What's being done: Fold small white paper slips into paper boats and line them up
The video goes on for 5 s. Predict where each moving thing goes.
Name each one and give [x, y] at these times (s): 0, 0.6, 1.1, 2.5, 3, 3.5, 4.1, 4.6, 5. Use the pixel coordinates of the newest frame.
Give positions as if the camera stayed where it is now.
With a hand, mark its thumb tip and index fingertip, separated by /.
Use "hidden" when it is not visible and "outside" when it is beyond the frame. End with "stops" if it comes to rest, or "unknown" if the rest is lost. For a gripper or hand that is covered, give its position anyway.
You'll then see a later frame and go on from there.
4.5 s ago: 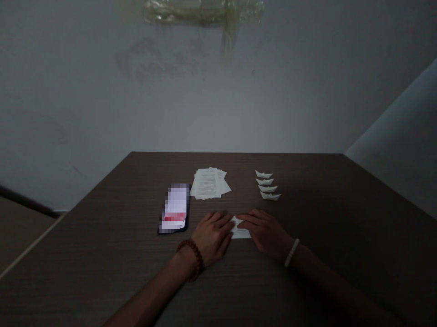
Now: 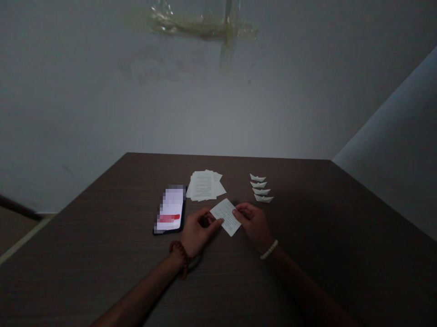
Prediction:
small white printed paper slip: [227, 217] [226, 225] [224, 229] stops
left hand: [222, 220]/[219, 219] [222, 222]/[213, 231] [221, 226]/[216, 232] [219, 227]/[217, 228] [216, 225]/[218, 225] [226, 243]/[229, 224] [223, 231]/[224, 219] [214, 223]/[215, 226] [217, 228]/[220, 223]
right hand: [232, 211]/[235, 212] [230, 222]/[232, 220] [230, 226]/[235, 229] [227, 227]/[231, 226] [231, 225]/[233, 225] [234, 225]/[230, 224] [233, 224]/[231, 223] [232, 224]/[235, 224] [234, 225]/[233, 226]

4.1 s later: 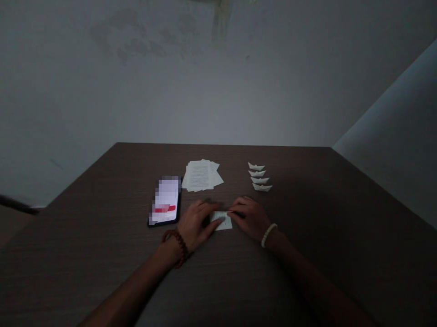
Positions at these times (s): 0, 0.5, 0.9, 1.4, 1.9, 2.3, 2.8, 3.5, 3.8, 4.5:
left hand: [220, 221]/[221, 209] [211, 213]/[212, 216] [214, 218]/[217, 213] [221, 228]/[223, 214] [220, 228]/[222, 217] [220, 227]/[223, 217] [221, 227]/[223, 218] [221, 228]/[222, 222] stops

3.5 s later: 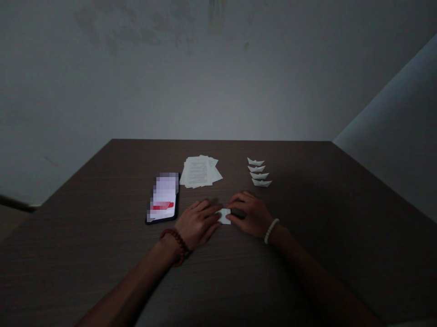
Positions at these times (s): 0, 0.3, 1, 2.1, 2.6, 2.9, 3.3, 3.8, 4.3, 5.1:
left hand: [219, 224]/[221, 218] [219, 223]/[221, 219] [218, 222]/[221, 220] [213, 222]/[221, 217] [214, 221]/[220, 218] [215, 222]/[217, 221] [214, 221]/[216, 220] [212, 221]/[210, 221] stops
right hand: [228, 217]/[227, 211] [228, 217]/[227, 211] [228, 218]/[226, 213] [228, 216]/[225, 211] [229, 216]/[224, 212] [229, 216]/[224, 211] [229, 216]/[224, 211] [229, 216]/[223, 213] [233, 220]/[222, 222] [240, 218]/[229, 219]

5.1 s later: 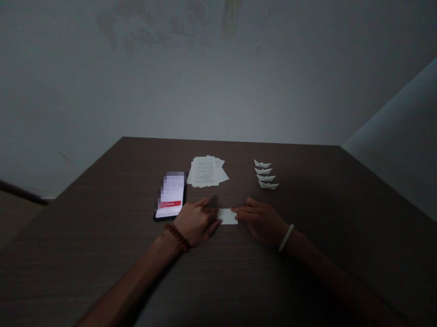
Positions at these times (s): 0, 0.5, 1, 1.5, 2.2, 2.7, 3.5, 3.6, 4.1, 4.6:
left hand: [220, 221]/[216, 221] [221, 221]/[221, 220] [219, 222]/[230, 214] [214, 221]/[219, 214] [218, 221]/[219, 215] [218, 221]/[218, 216] [227, 230]/[222, 234] [228, 230]/[227, 232] [227, 224]/[232, 210] [229, 224]/[232, 209]
right hand: [246, 219]/[235, 219] [250, 220]/[235, 219] [249, 220]/[235, 218] [248, 220]/[235, 218] [233, 225]/[226, 223] [239, 221]/[235, 220] [240, 212]/[236, 215] [240, 211]/[235, 214] [238, 212]/[231, 211] [240, 216]/[232, 216]

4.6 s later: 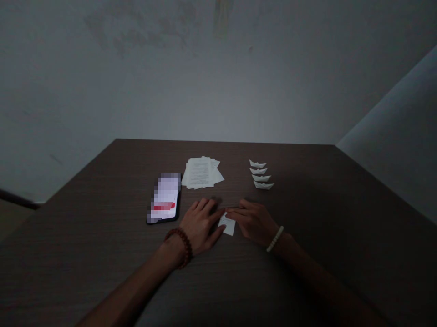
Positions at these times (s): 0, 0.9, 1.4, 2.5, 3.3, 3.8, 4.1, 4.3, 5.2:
left hand: [224, 226]/[227, 211] [222, 222]/[225, 214] [222, 234]/[218, 237] [220, 225]/[217, 220] [217, 224]/[219, 224] [218, 222]/[219, 212] [216, 225]/[223, 219] stops
right hand: [236, 218]/[227, 218] [243, 222]/[240, 223] [241, 221]/[239, 223] [238, 223]/[231, 216] [235, 215]/[233, 216] [235, 220]/[233, 220] [235, 223]/[231, 222] [236, 224]/[227, 218] [237, 223]/[233, 219]

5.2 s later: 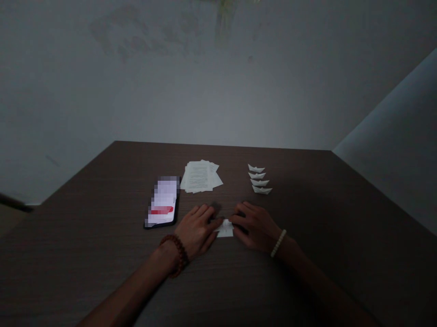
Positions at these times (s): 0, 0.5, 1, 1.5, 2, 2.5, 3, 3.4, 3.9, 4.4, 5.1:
left hand: [216, 231]/[223, 222] [216, 232]/[228, 222] [212, 232]/[219, 223] [212, 230]/[208, 229] [216, 227]/[213, 221] [215, 234]/[223, 233] [214, 238]/[221, 235] [214, 238]/[221, 233] [215, 238]/[220, 233] [215, 237]/[219, 235] [212, 233]/[217, 230]
right hand: [235, 228]/[232, 224] [236, 227]/[233, 225] [236, 227]/[234, 225] [236, 228]/[233, 225] [231, 223]/[234, 226] [233, 220]/[236, 224] [237, 223]/[232, 213] [234, 229]/[227, 220] [234, 230]/[228, 220] [234, 230]/[227, 219] [233, 230]/[228, 214]

